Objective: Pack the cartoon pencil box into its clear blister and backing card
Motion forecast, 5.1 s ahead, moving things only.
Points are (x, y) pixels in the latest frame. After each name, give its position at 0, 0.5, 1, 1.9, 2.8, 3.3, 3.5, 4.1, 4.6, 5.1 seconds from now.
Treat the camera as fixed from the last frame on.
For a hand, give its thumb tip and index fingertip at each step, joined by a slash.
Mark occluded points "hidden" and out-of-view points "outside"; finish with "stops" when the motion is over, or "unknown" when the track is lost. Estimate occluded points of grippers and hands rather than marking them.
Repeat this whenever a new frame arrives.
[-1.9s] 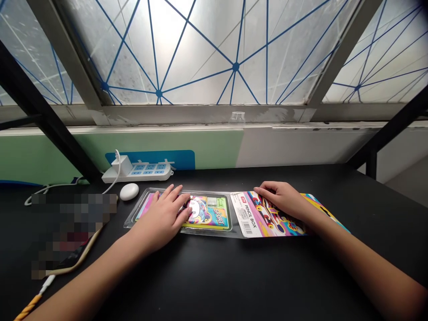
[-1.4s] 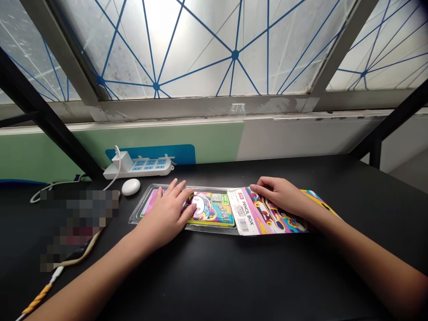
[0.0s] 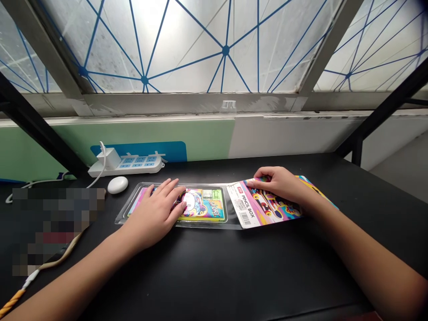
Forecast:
cartoon pencil box with green sides: (179, 204) (181, 206) (200, 208) hidden hidden hidden hidden (201, 193) (202, 196) (205, 192)
clear plastic blister: (182, 206) (184, 208) (205, 209) hidden hidden hidden hidden (203, 195) (204, 198) (206, 190)
colorful cartoon backing card: (281, 202) (272, 208) (271, 208) (215, 207) (220, 208) (212, 204) (207, 196) (205, 210) (205, 217) (205, 173)
left hand: (185, 202)/(186, 191) (186, 202)/(186, 191) (159, 176)/(169, 177) (144, 174)/(160, 168) (165, 187)/(164, 180) (157, 177)/(165, 180) (145, 169)/(163, 179) (172, 187)/(173, 196) (189, 214)/(188, 189) (187, 210)/(194, 180)
right hand: (246, 184)/(257, 187) (237, 187)/(247, 193) (238, 189)/(246, 194) (182, 197)/(188, 185) (232, 187)/(236, 192) (232, 185)/(238, 183) (234, 185)/(241, 180) (236, 203)/(226, 193) (226, 211)/(219, 190) (229, 189)/(236, 163)

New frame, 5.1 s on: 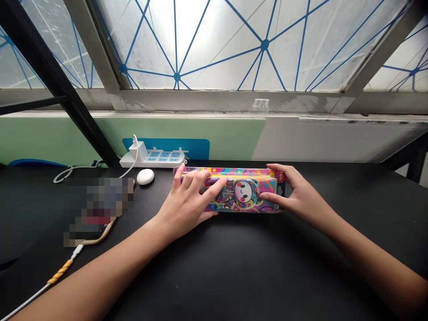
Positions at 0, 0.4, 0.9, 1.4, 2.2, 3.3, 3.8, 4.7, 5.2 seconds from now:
cartoon pencil box with green sides: (233, 193) (235, 195) (230, 203) hidden hidden (217, 199) (208, 193) (217, 192) (217, 192)
clear plastic blister: (234, 192) (237, 193) (232, 201) hidden hidden (216, 200) (211, 195) (220, 192) (220, 192)
colorful cartoon backing card: (234, 174) (238, 174) (227, 192) (227, 202) (240, 202) (286, 205) (301, 204) (220, 240) (221, 238)
left hand: (212, 210)/(224, 180) (213, 198)/(209, 171) (205, 206)/(213, 199) (219, 223)/(222, 204) (223, 227)/(213, 183) (220, 219)/(213, 184) (198, 194)/(197, 184) (201, 191)/(204, 180) (203, 193)/(205, 181)
right hand: (260, 193)/(267, 167) (265, 199)/(273, 173) (263, 210)/(256, 196) (252, 224)/(240, 203) (275, 228)/(256, 201) (248, 231)/(237, 195) (263, 211)/(246, 193) (167, 299)/(164, 251) (178, 273)/(168, 245)

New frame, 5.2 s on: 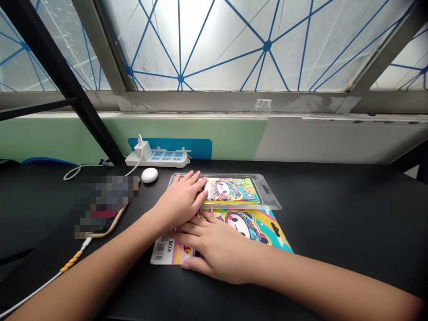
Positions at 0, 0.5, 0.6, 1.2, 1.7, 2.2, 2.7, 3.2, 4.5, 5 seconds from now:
cartoon pencil box with green sides: (219, 191) (219, 191) (219, 191) (219, 191) (218, 189) (218, 190) (216, 190) (215, 178) (232, 232) (239, 236)
colorful cartoon backing card: (222, 235) (227, 233) (228, 233) (229, 228) (164, 234) stops
left hand: (205, 191)/(207, 180) (206, 192)/(207, 181) (205, 192)/(206, 181) (206, 190)/(207, 179) (206, 190)/(206, 178) (207, 191)/(207, 175) (206, 189)/(205, 172) (199, 186)/(193, 170) (180, 256)/(178, 198) (181, 261)/(177, 196)
right hand: (181, 266)/(171, 240) (183, 254)/(177, 235) (182, 254)/(178, 236) (192, 235)/(196, 235) (236, 195)/(237, 182) (234, 195)/(240, 181) (236, 191)/(239, 181) (243, 185)/(242, 175) (276, 230)/(266, 217) (287, 212)/(282, 190)

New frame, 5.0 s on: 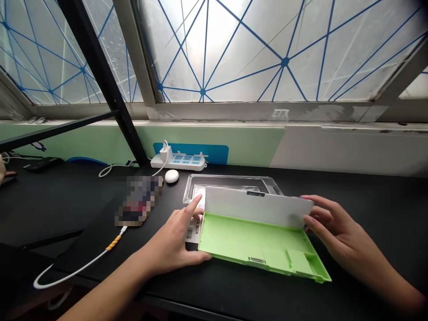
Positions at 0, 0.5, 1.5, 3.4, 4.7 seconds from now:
cartoon pencil box with green sides: (257, 235) (259, 231) (254, 229) (255, 241) (236, 171)
left hand: (203, 254)/(200, 195) (207, 235)/(205, 213) (210, 240)/(207, 209) (206, 246)/(207, 205) (217, 185)/(200, 150)
right hand: (306, 218)/(300, 197) (302, 252)/(293, 224) (290, 224)/(301, 238) unknown

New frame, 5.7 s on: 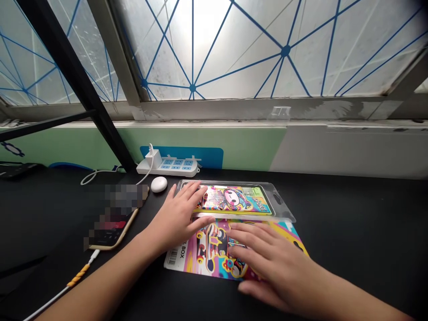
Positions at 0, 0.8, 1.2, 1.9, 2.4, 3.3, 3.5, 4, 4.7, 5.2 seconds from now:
cartoon pencil box with green sides: (227, 200) (211, 196) (208, 209) (207, 214) (208, 215) (230, 230) (225, 227) (196, 224) hidden hidden
clear plastic blister: (232, 202) (216, 197) (212, 212) (211, 218) (212, 218) (233, 233) (229, 230) (192, 226) hidden hidden
colorful cartoon backing card: (235, 250) (258, 291) (298, 247) (314, 236) (331, 236) (317, 245) (318, 248) (272, 236) (246, 225) (247, 227)
left hand: (211, 216)/(208, 190) (204, 204)/(204, 188) (203, 199)/(202, 206) (206, 208)/(204, 198) (205, 209)/(203, 198) (183, 185)/(191, 190) (174, 179)/(188, 179) (169, 180)/(187, 179) (187, 198)/(187, 180) (189, 194)/(186, 180)
right hand: (244, 284)/(227, 251) (236, 249)/(247, 245) (269, 210)/(284, 217) (275, 208)/(289, 216) (286, 207)/(307, 213) (272, 214)/(284, 220) (280, 223)/(282, 219) (243, 213)/(246, 205) (269, 209)/(268, 197) (276, 209)/(272, 207)

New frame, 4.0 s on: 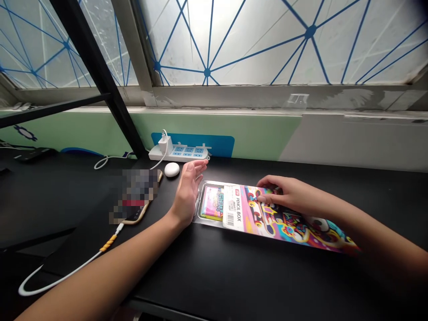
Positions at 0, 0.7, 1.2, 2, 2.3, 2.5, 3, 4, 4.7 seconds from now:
cartoon pencil box with green sides: (215, 202) hidden hidden hidden hidden hidden hidden (248, 193) (246, 200)
clear plastic blister: (213, 204) hidden hidden hidden hidden hidden hidden (252, 192) (249, 201)
colorful cartoon backing card: (284, 217) (259, 207) (260, 209) (259, 209) (259, 209) (261, 205) (262, 195) (251, 204) (252, 223)
left hand: (189, 162)/(205, 162) (202, 182)/(202, 165) (204, 179)/(199, 166) (204, 181)/(203, 169) (204, 178)/(201, 169) (207, 173)/(205, 173) (205, 164)/(206, 170) (201, 166)/(208, 172) (226, 213)/(226, 184)
right hand: (256, 197)/(257, 190) (282, 193)/(279, 184) (288, 194)/(283, 193) (288, 195)/(284, 193) (288, 196)/(287, 193) (292, 193)/(293, 188) (305, 194)/(318, 190) (301, 210)/(310, 210) (286, 226)/(273, 210)

